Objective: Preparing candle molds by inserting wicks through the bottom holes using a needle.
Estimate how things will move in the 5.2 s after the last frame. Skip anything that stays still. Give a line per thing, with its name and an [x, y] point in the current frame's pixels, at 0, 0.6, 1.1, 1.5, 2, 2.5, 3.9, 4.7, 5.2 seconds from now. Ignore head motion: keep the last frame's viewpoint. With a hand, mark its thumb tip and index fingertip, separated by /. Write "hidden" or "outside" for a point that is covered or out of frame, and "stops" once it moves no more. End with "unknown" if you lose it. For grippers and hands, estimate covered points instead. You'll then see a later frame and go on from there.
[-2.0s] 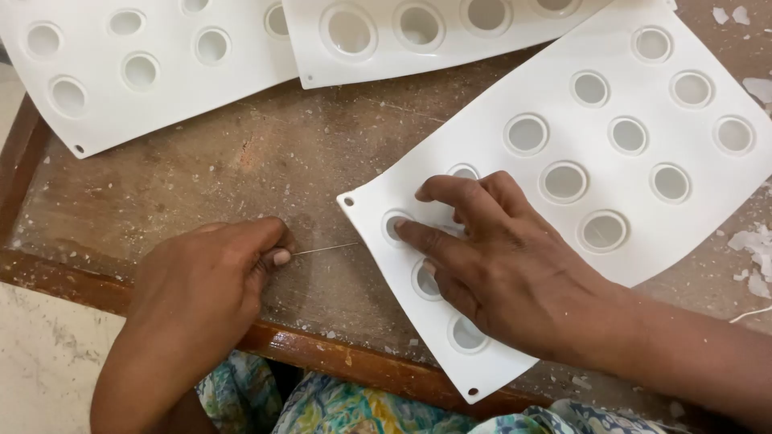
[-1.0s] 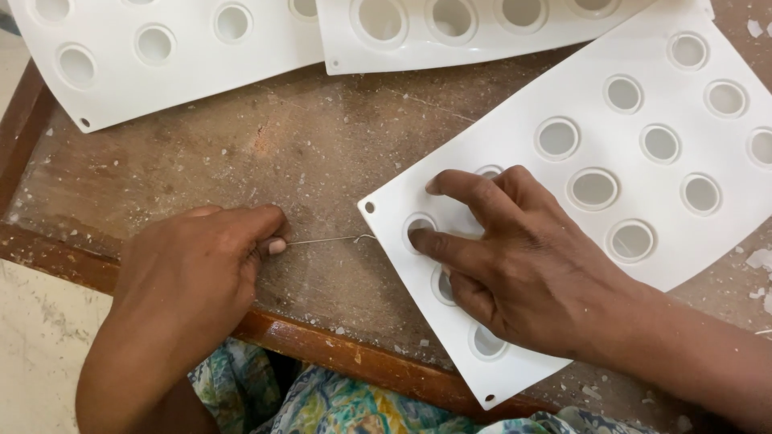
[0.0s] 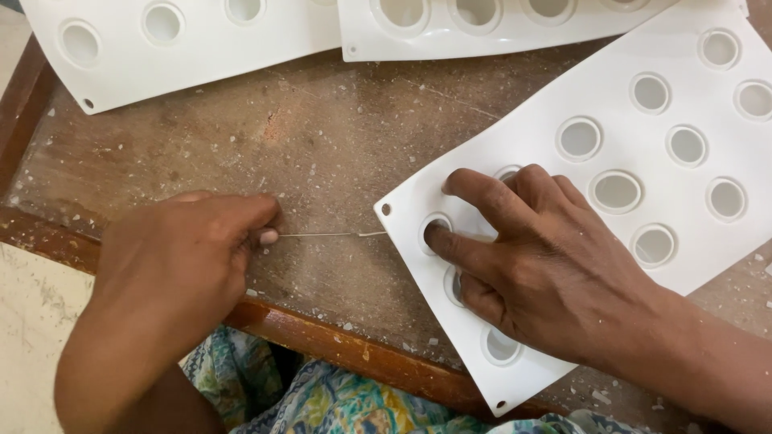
white silicone candle mold: [613, 193] [632, 177] [624, 167] [589, 146] stops
long metal needle: [311, 235] [268, 162] [617, 142] outside [725, 185] [725, 253] [649, 294] [695, 230] [656, 205]
short white wick: [372, 234] [385, 148] [385, 148] hidden hidden hidden hidden hidden hidden
short white wick: outside outside outside outside outside outside outside [716, 281] [630, 252]
left hand: [245, 234]/[265, 225] [227, 187]/[217, 186] [478, 201]/[445, 193] [700, 233]/[686, 209] [644, 324]/[756, 211] [683, 293]/[741, 235] [619, 300]/[620, 288] [668, 258]/[692, 222] [655, 269]/[660, 248]
right hand: [471, 272]/[438, 236] [481, 217]/[471, 144] [652, 215]/[619, 162] [765, 230]/outside outside [715, 288]/[730, 259] outside [750, 306]/[768, 297] [657, 265]/[676, 211]

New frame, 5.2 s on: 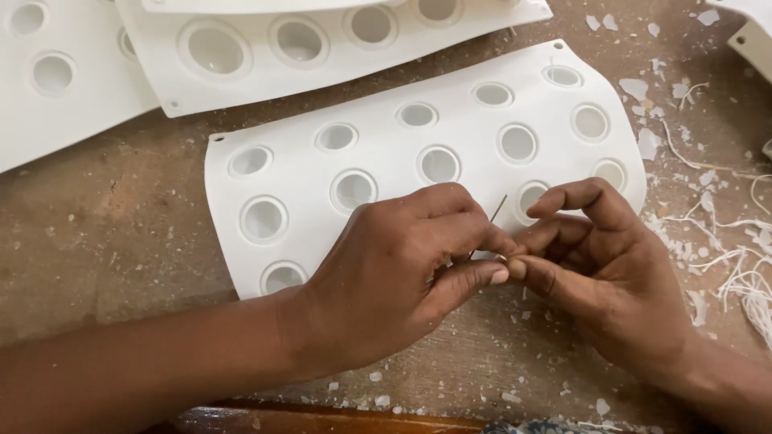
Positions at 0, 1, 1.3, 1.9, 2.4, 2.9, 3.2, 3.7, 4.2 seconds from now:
long metal needle: [492, 218] [510, 216] [519, 241] [517, 242] [517, 244] [519, 242] [519, 244] [523, 238] [527, 234]
short white wick: [503, 258] [539, 239] [542, 248] [540, 263] [540, 266] [530, 250] [527, 241] [530, 250] [532, 257]
left hand: [502, 274]/[503, 255] [497, 264]/[508, 253] [482, 275]/[513, 264] [484, 274]/[510, 264] [479, 273]/[511, 266] [490, 274]/[509, 248] [515, 266]/[521, 217] [516, 283]/[505, 257] [284, 119]/[277, 119]
right hand: [532, 265]/[537, 214] [569, 249]/[544, 247] [553, 244]/[532, 235] [546, 244]/[523, 235] [546, 248]/[522, 239] [545, 250]/[520, 239] [550, 251]/[524, 240] [523, 271]/[506, 273] [545, 249]/[532, 244]

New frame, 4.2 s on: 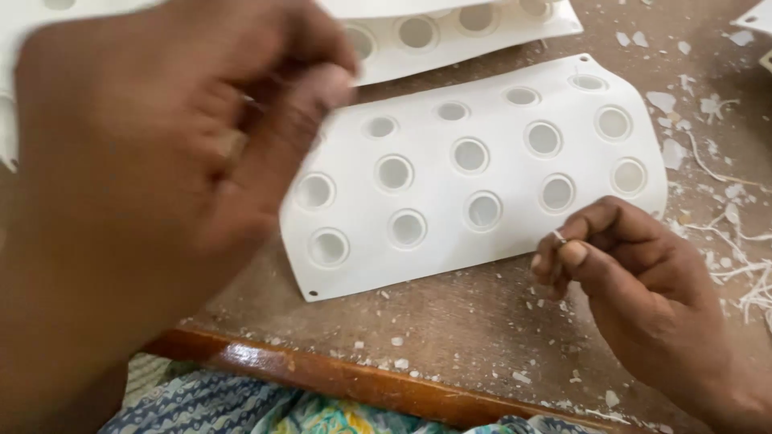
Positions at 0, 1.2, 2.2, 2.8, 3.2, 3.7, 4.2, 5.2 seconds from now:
white silicone candle mold: [470, 169] [462, 165] [457, 162] [447, 161] [430, 164] [462, 180] [442, 177] [442, 177]
long metal needle: [558, 237] [374, 218] [369, 216] [347, 220] [377, 204] [347, 211] [285, 229] [309, 205]
short white wick: [563, 259] [448, 246] [426, 244] [412, 221] [403, 206] [399, 179] [383, 218] hidden
left hand: [363, 107]/[354, 108] [312, 244]/[314, 161] [321, 247]/[315, 154] [320, 250]/[314, 145] [309, 218]/[267, 131] [281, 229]/[295, 226] [226, 241]/[247, 236] [262, 231]/[271, 229]
right hand: [576, 254]/[563, 248] [436, 229]/[445, 213] [413, 231]/[429, 219] [387, 246]/[390, 228] [401, 210]/[401, 198] [408, 215]/[404, 148] [415, 219]/[397, 161] [400, 218]/[391, 181]

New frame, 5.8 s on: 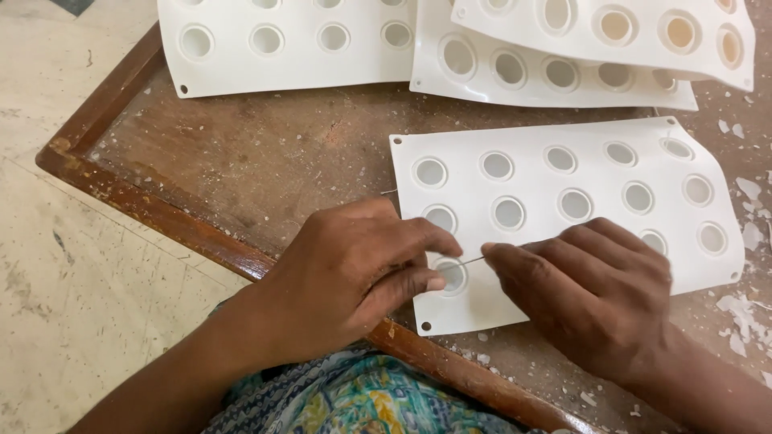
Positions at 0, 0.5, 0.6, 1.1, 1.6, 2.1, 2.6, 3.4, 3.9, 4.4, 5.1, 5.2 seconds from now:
white silicone candle mold: [573, 211] [575, 211] [571, 210] [505, 172] stops
long metal needle: [466, 262] [691, 248] [699, 244] outside outside [692, 374] [683, 318] [671, 242] [679, 241] [683, 249] [693, 250] [691, 250]
short white wick: hidden hidden hidden hidden hidden outside outside [713, 322] [672, 351] [686, 333] [731, 289] [722, 287]
left hand: [441, 281]/[451, 253] [392, 173]/[359, 187] [409, 193]/[374, 204] [434, 67]/[413, 39] [674, 296]/[695, 279] [664, 368]/[660, 364] [675, 321]/[667, 327] [654, 266]/[676, 242] [640, 274]/[669, 276] [689, 306]/[663, 292] [683, 297]/[678, 284] [681, 299]/[674, 284]
right hand: [494, 259]/[492, 244] [695, 251]/[702, 243] [688, 247]/[692, 243] outside [658, 320]/[669, 303] outside outside outside [642, 342]/[641, 322] [661, 350]/[661, 327] [709, 310]/[658, 294] [694, 314]/[660, 303]

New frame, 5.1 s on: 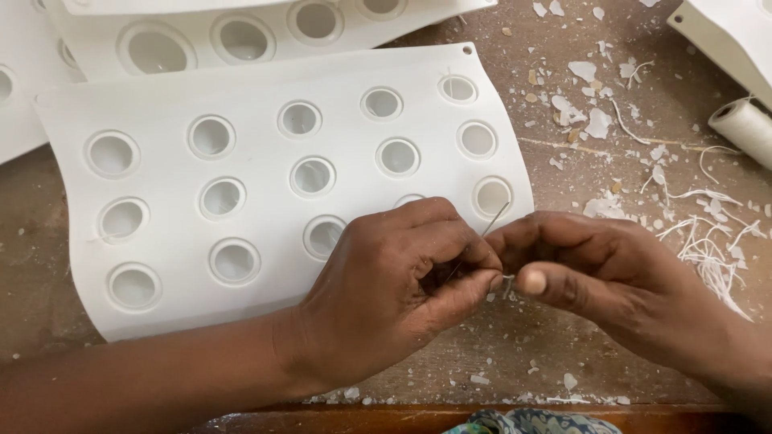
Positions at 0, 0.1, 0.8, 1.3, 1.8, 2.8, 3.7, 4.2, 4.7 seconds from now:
white silicone candle mold: [302, 181] [302, 181] [302, 181] [302, 181] [302, 181] [302, 181] [302, 181] [302, 181] [321, 181]
long metal needle: [490, 225] [490, 224] [503, 234] [505, 237] [503, 237] [505, 245] [511, 279] [518, 225] [450, 252]
short white wick: [507, 283] [502, 280] [534, 262] [526, 265] [522, 263] [522, 252] [537, 245] [624, 215] [523, 311]
left hand: [491, 287]/[487, 270] [492, 288]/[485, 270] [462, 283]/[498, 275] [462, 284]/[498, 284] [462, 281]/[495, 283] [457, 291]/[493, 288] [465, 297]/[492, 289] outside [93, 187]/[99, 164]
right hand: [534, 281]/[493, 271] [526, 287]/[499, 279] [550, 219]/[518, 224] [543, 221]/[512, 228] [543, 223]/[510, 229] [537, 227]/[515, 232] [550, 274]/[523, 255] [594, 215]/[580, 208] [505, 262]/[494, 250]

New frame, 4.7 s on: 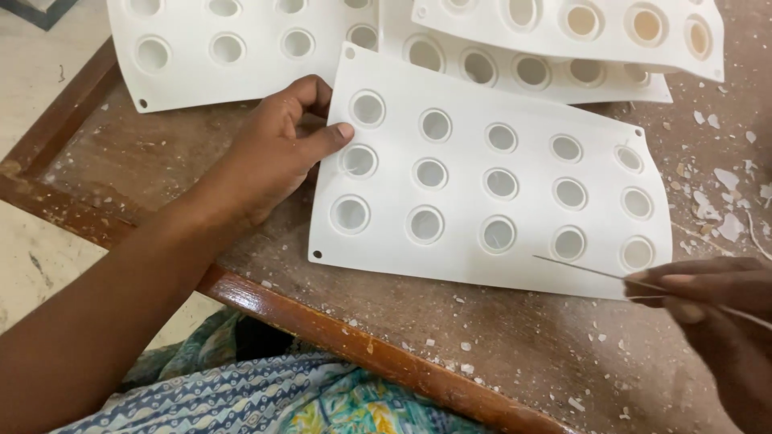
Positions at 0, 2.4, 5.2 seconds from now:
white silicone candle mold: [497, 183] [485, 168] [524, 257]
long metal needle: [597, 272] [636, 236] hidden
short white wick: [730, 311] [686, 272] hidden
left hand: [353, 130]/[352, 116] [367, 132]/[326, 58] [391, 356]/[379, 339]
right hand: [657, 293]/[643, 282] [717, 255]/[691, 235] unknown

